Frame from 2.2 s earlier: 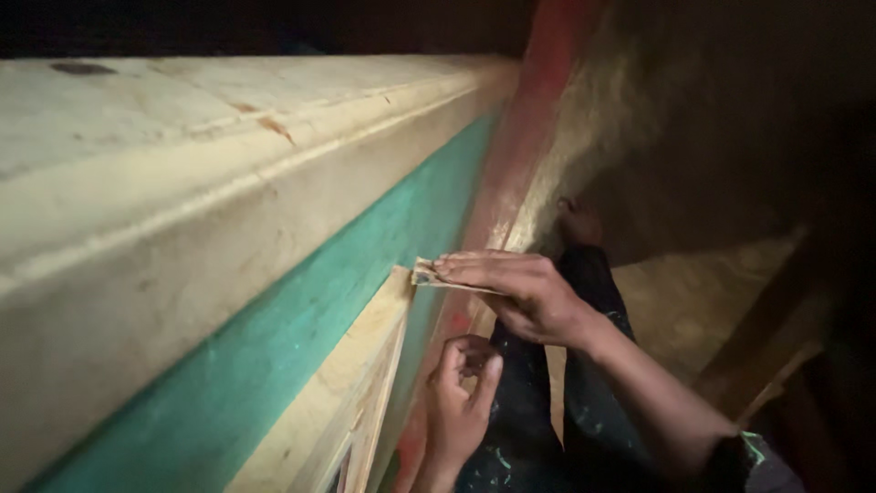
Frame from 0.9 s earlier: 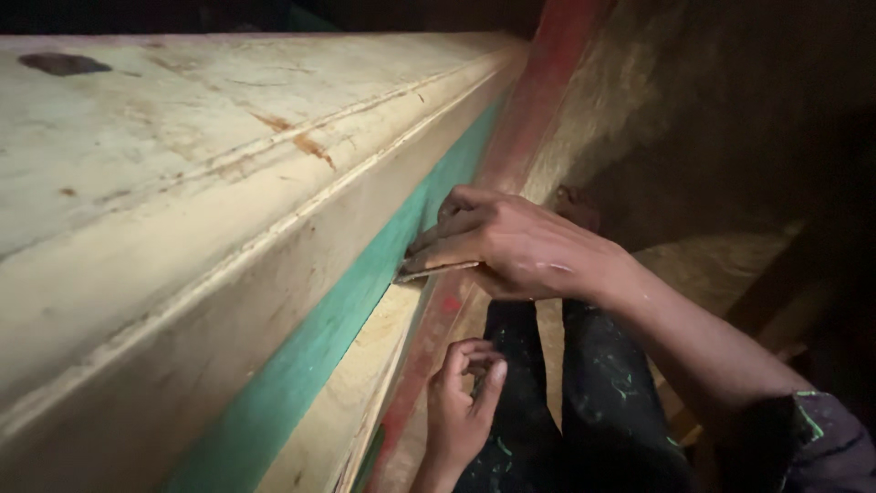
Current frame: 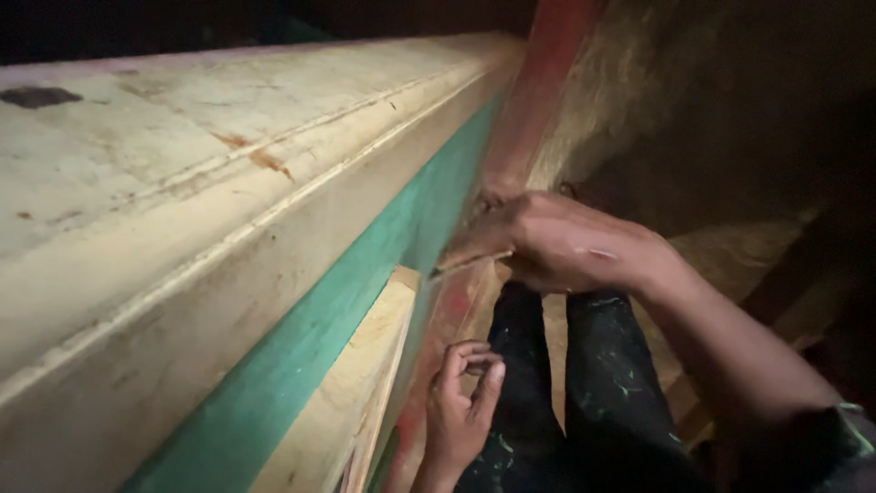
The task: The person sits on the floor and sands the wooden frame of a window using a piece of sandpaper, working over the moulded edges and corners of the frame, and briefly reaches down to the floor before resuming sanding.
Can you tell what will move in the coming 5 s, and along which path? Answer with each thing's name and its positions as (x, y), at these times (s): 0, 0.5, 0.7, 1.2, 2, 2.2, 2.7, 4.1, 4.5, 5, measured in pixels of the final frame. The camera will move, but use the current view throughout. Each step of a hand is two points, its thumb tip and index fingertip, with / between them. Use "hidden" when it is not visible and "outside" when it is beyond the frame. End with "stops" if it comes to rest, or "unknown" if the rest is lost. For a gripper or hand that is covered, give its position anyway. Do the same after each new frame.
flat tan-and-grey sanding piece (scraper-like card): (468, 264) (446, 280) (495, 262) (480, 301) (462, 341) (512, 355) (432, 407) outside outside (405, 458)
left hand: (498, 364)/(486, 349) (496, 365)/(485, 350) (492, 371)/(480, 354) (473, 392)/(461, 375) (480, 396)/(469, 380) (478, 399)/(467, 381) (427, 422)/(428, 402) (347, 490)/(343, 470) (347, 492)/(341, 474) (392, 485)/(389, 464)
right hand: (511, 249)/(440, 271) (500, 256)/(429, 278) (538, 267)/(475, 271) (496, 299)/(415, 240) (482, 351)/(388, 268) (517, 371)/(444, 254) (460, 392)/(474, 318) (410, 381)/(394, 349) (408, 397)/(373, 375) (459, 416)/(445, 397)

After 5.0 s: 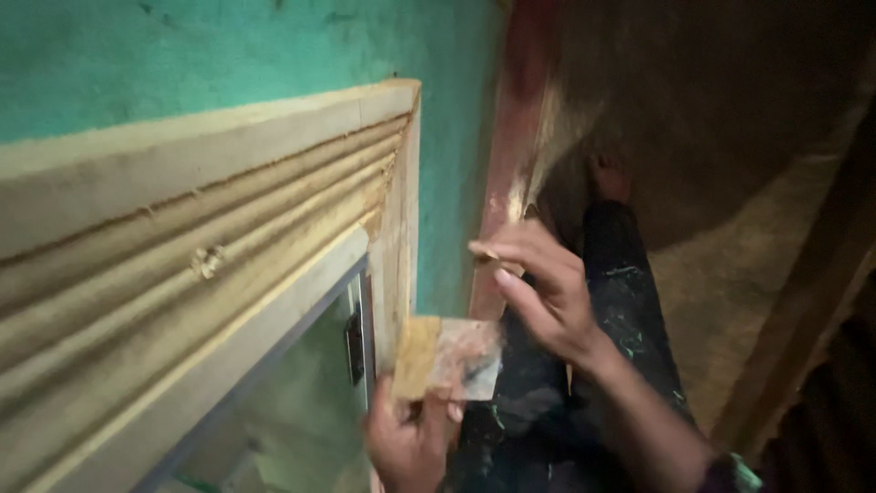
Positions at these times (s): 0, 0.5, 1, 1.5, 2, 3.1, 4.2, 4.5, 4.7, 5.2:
flat tan-and-grey sanding piece (scraper-like card): (446, 359) (459, 279) (395, 224) (394, 235) (399, 222) (508, 112) (545, 127) (566, 158) (460, 154) (393, 144)
left hand: (435, 386)/(429, 369) (462, 374)/(413, 323) (438, 366)/(406, 338) (436, 365)/(406, 339) (443, 363)/(414, 342) (465, 293)/(435, 281) (440, 292)/(416, 299) (413, 384)/(399, 401) (397, 390)/(384, 410) (396, 366)/(377, 394)
right hand: (494, 272)/(474, 245) (467, 300)/(476, 287) (399, 258)/(390, 237) (399, 265)/(383, 244) (416, 254)/(400, 236) (529, 131)/(503, 100) (537, 132)/(530, 128) (552, 157)/(533, 153) (473, 142)/(439, 149) (426, 122)/(379, 137)

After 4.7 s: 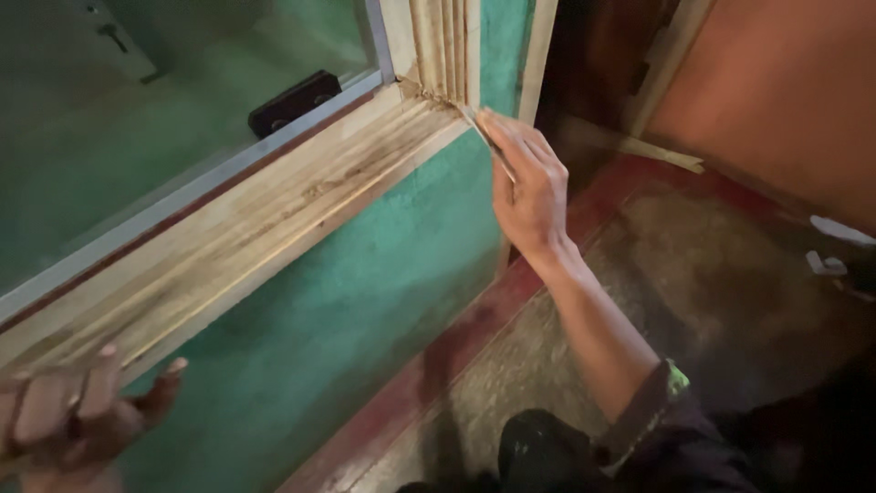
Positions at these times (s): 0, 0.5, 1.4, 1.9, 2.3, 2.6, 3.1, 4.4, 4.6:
flat tan-and-grey sanding piece (scraper-like card): (486, 140) (444, 126) (482, 127) (432, 139) (425, 129) (472, 237) (514, 189) (495, 105) (489, 123)
left hand: (172, 338)/(129, 337) (198, 331)/(144, 325) (181, 341)/(108, 332) (171, 341)/(108, 334) (166, 344)/(103, 338) (159, 344)/(95, 340) (158, 351)/(98, 348) (185, 343)/(113, 335) (186, 337)/(112, 326)
right hand: (496, 146)/(485, 113) (467, 142)/(451, 98) (497, 139)/(484, 98) (459, 166)/(435, 117) (447, 156)/(427, 97) (482, 247)/(479, 230) (516, 211)/(521, 181) (493, 118)/(492, 86) (497, 146)/(492, 110)

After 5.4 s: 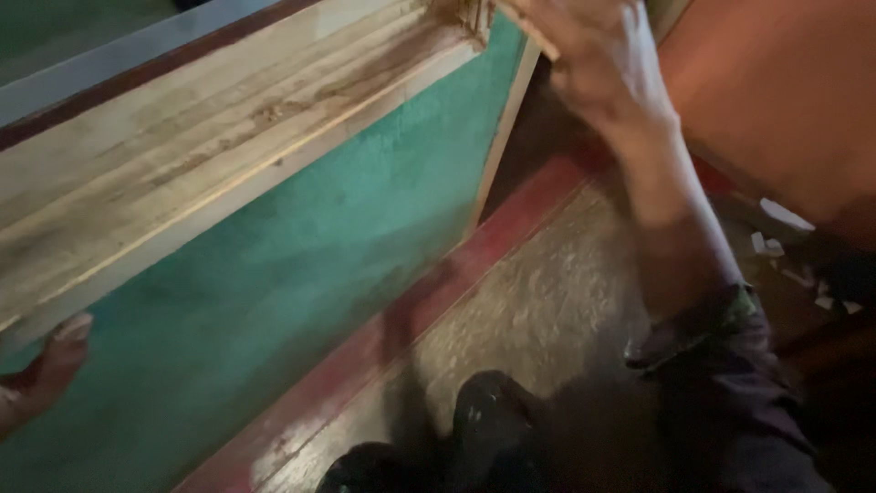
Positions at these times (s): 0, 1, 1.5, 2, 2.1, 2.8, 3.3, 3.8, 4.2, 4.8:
flat tan-and-grey sanding piece (scraper-like card): hidden (520, 29) outside (523, 66) (560, 21) (443, 35) (427, 42) (429, 36) (410, 41) (417, 68)
left hand: (19, 328)/(87, 319) (53, 327)/(104, 311) (53, 314)/(104, 293) (104, 291)/(75, 275) (91, 294)/(46, 265) (91, 308)/outside (91, 305)/(3, 317) (81, 304)/outside stops

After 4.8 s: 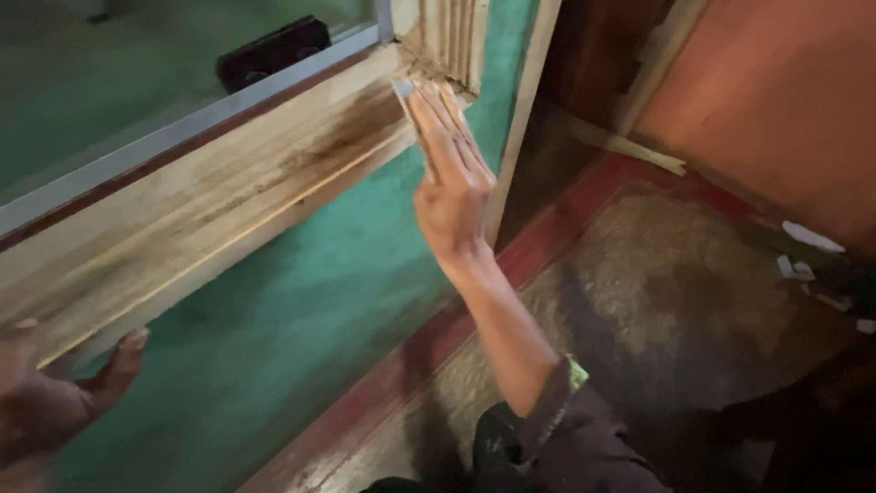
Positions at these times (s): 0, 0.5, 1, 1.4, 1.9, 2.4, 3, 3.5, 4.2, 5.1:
flat tan-and-grey sanding piece (scraper-like card): (416, 120) (425, 103) (438, 131) hidden hidden hidden hidden (471, 154) (454, 151) (420, 114)
left hand: (139, 330)/(68, 339) (128, 326)/(56, 336) (133, 330)/(59, 340) (139, 334)/(63, 342) (138, 336)/(60, 344) (140, 336)/(60, 341) (136, 335)/(54, 341) (132, 338)/(45, 344) (134, 334)/(43, 340) (139, 320)/(43, 323)
right hand: (436, 134)/(419, 89) (441, 133)/(433, 74) (458, 142)/(428, 78) (502, 106)/(413, 71) (510, 83)/(417, 62) (514, 112)/(433, 59) (507, 126)/(423, 61) (485, 163)/(454, 58) (465, 160)/(434, 59) (428, 134)/(413, 97)

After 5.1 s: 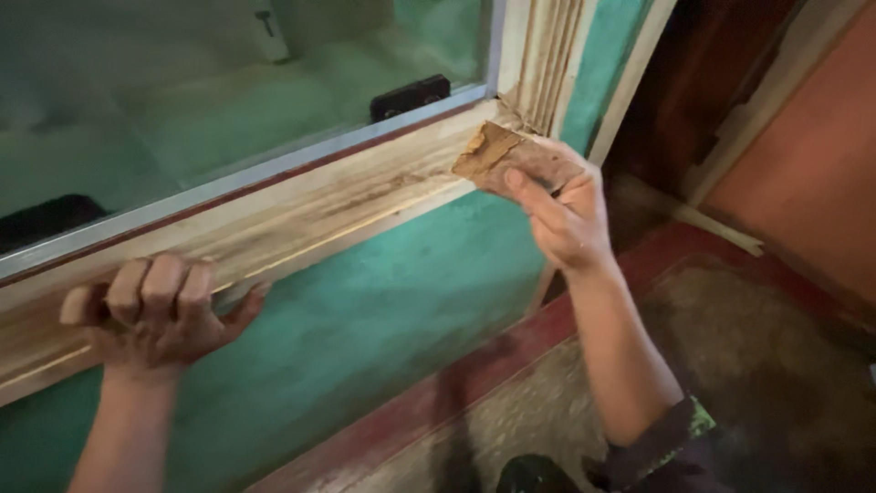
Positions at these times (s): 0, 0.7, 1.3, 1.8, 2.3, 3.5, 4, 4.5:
flat tan-and-grey sanding piece (scraper-like card): (509, 160) (426, 153) (465, 177) (467, 182) (444, 201) (393, 178) (477, 153) (479, 159)
left hand: (258, 289)/(202, 276) (272, 287)/(217, 273) (267, 284)/(211, 270) (264, 287)/(206, 275) (264, 286)/(209, 273) (273, 284)/(219, 264) (270, 287)/(218, 265) (265, 290)/(209, 277)
right hand: (513, 176)/(506, 146) (422, 172)/(415, 149) (461, 182)/(454, 153) (467, 186)/(459, 160) (444, 197)/(431, 169) (389, 191)/(381, 162) (472, 163)/(468, 134) (489, 177)/(478, 147)

